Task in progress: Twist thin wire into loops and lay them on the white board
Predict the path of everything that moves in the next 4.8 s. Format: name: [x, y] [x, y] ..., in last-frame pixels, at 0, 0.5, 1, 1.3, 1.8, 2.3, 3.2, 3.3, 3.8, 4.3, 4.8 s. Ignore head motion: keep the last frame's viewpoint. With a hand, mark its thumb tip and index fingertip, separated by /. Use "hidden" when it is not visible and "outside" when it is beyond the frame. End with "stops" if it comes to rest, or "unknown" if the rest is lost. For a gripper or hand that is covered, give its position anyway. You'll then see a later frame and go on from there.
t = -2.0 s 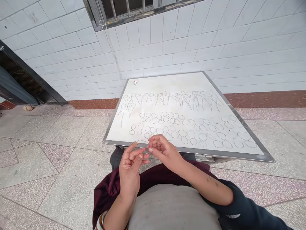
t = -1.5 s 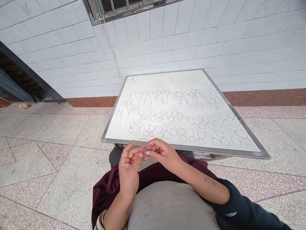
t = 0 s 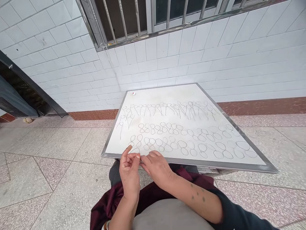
thin wire loop: [140, 157] [136, 158] [132, 159] [129, 158] [142, 172] [143, 171] [145, 169] [146, 169] [149, 169] [153, 170] [160, 165]
left hand: [138, 155]/[131, 146] [135, 157]/[132, 153] [128, 155]/[123, 149] [127, 157]/[115, 145] [145, 163]/[135, 148] [147, 164]/[137, 150] [149, 167]/[145, 154] [149, 168]/[146, 155] [152, 171]/[148, 158] [153, 173]/[150, 160] [155, 178]/[152, 165]
right hand: [141, 162]/[143, 164] [144, 167]/[137, 165] [144, 174]/[136, 169] [151, 162]/[145, 159] [148, 163]/[147, 164] [148, 162]/[146, 163] [149, 163]/[148, 166] [149, 163]/[148, 166] [150, 164]/[149, 167] [153, 163]/[152, 165] [160, 155]/[159, 157]

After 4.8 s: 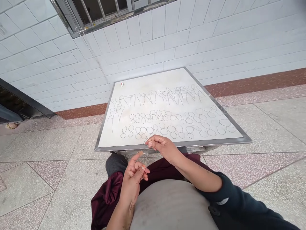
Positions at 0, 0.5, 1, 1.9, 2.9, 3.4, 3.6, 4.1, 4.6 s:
thin wire loop: [146, 152] [151, 149] [129, 140] [116, 123] [113, 123] stops
thin wire loop: [124, 132] [124, 132] [124, 132] [124, 132] [124, 132] [124, 132] [124, 132] [122, 135] [122, 145]
left hand: [145, 164]/[142, 153] [147, 168]/[144, 156] [129, 160]/[126, 152] [116, 163]/[117, 161] [114, 153]/[112, 149] [121, 137]/[115, 133] [119, 137]/[114, 132] [116, 140]/[113, 132] [120, 144]/[115, 134]
right hand: [148, 143]/[147, 145] [151, 143]/[150, 145] [133, 137]/[132, 139] [120, 122]/[120, 121] [140, 165]/[138, 169] [152, 161]/[151, 164] [151, 162]/[150, 164] [152, 163]/[151, 165] [145, 151]/[143, 152]

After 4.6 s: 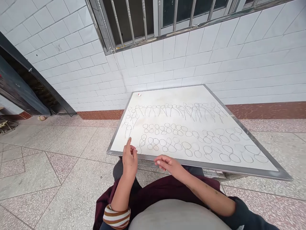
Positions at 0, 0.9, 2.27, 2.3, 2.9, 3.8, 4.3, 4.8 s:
thin wire loop: [135, 151] [150, 160] [154, 162] [154, 162] [154, 160] [152, 168] [154, 167] [154, 163]
left hand: [133, 150]/[130, 139] [149, 163]/[145, 150] [152, 165]/[148, 150] [152, 165]/[147, 151] [142, 178]/[137, 164] [149, 162]/[145, 151] [150, 162]/[148, 153] [151, 162]/[148, 152]
right hand: [158, 162]/[154, 163] [155, 158]/[151, 157] [155, 158]/[155, 161] [155, 157]/[156, 159] [159, 146]/[160, 149] [152, 163]/[150, 158] [153, 160]/[147, 154] [152, 158]/[148, 153]

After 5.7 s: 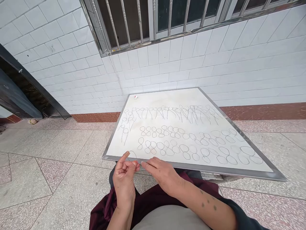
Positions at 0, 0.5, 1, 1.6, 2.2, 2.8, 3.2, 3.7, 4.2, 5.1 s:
thin wire loop: [137, 162] [132, 159] [126, 157] [128, 150] [127, 151] [131, 157] [133, 156] [141, 156] [137, 156] [137, 163]
left hand: [135, 161]/[128, 153] [130, 160]/[123, 152] [124, 156]/[116, 147] [125, 148]/[118, 140] [125, 150]/[118, 142] [129, 156]/[122, 147] [131, 156]/[124, 148] [138, 156]/[132, 147] [137, 155]/[131, 145] [138, 158]/[133, 146]
right hand: [151, 169]/[141, 167] [151, 171]/[142, 170] [154, 168]/[146, 168] [158, 164]/[149, 164] [161, 167]/[152, 169] [158, 168]/[152, 167] [163, 170]/[156, 172] [156, 166]/[151, 165] [154, 164]/[146, 164] [150, 165]/[143, 165]

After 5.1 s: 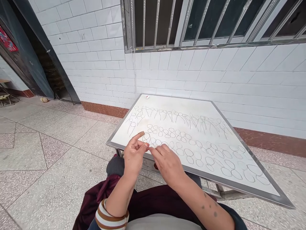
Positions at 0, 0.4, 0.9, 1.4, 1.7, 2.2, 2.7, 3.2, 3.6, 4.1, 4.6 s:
thin wire loop: [148, 145] [153, 149] [156, 156] [153, 158] [148, 159] [147, 126] [143, 123] stops
thin wire loop: [150, 128] [150, 128] [150, 128] [150, 128] [150, 128] [150, 128] [150, 128] [150, 128] [150, 123] [148, 132] [153, 141]
left hand: [148, 143]/[144, 133] [155, 153]/[153, 139] [151, 156]/[150, 145] [150, 161]/[147, 149] [146, 158]/[142, 148] [137, 157]/[136, 151] [129, 161]/[128, 158] [130, 159]/[130, 157] [131, 158]/[129, 156] [140, 138]/[141, 134] [149, 148]/[150, 141]
right hand: [156, 154]/[149, 152] [156, 146]/[152, 145] [160, 147]/[155, 146] [155, 151]/[154, 152] [149, 149]/[150, 151] [149, 122]/[150, 123] [146, 118]/[146, 119] [152, 122]/[152, 122] [150, 122]/[151, 122] [151, 128]/[151, 130] [155, 135]/[155, 136]

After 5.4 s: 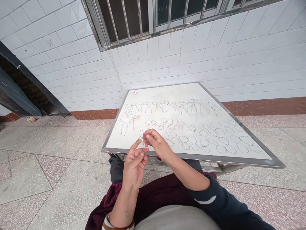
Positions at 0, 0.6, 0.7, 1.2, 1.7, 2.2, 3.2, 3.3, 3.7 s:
thin wire loop: [144, 143] [142, 145] [142, 146] [144, 147] [144, 148] [145, 149] [147, 153] stops
left hand: [144, 152]/[140, 141] [138, 148]/[135, 139] [137, 148]/[135, 140] [143, 149]/[138, 141] [146, 151]/[140, 140] [144, 150]/[141, 143] [142, 151]/[140, 145] [143, 152]/[140, 145] [146, 153]/[141, 145]
right hand: [147, 136]/[145, 136] [143, 142]/[143, 143] [143, 143]/[143, 144] [147, 141]/[142, 143] [146, 148]/[145, 150] [148, 152]/[144, 147] [148, 153]/[149, 151] stops

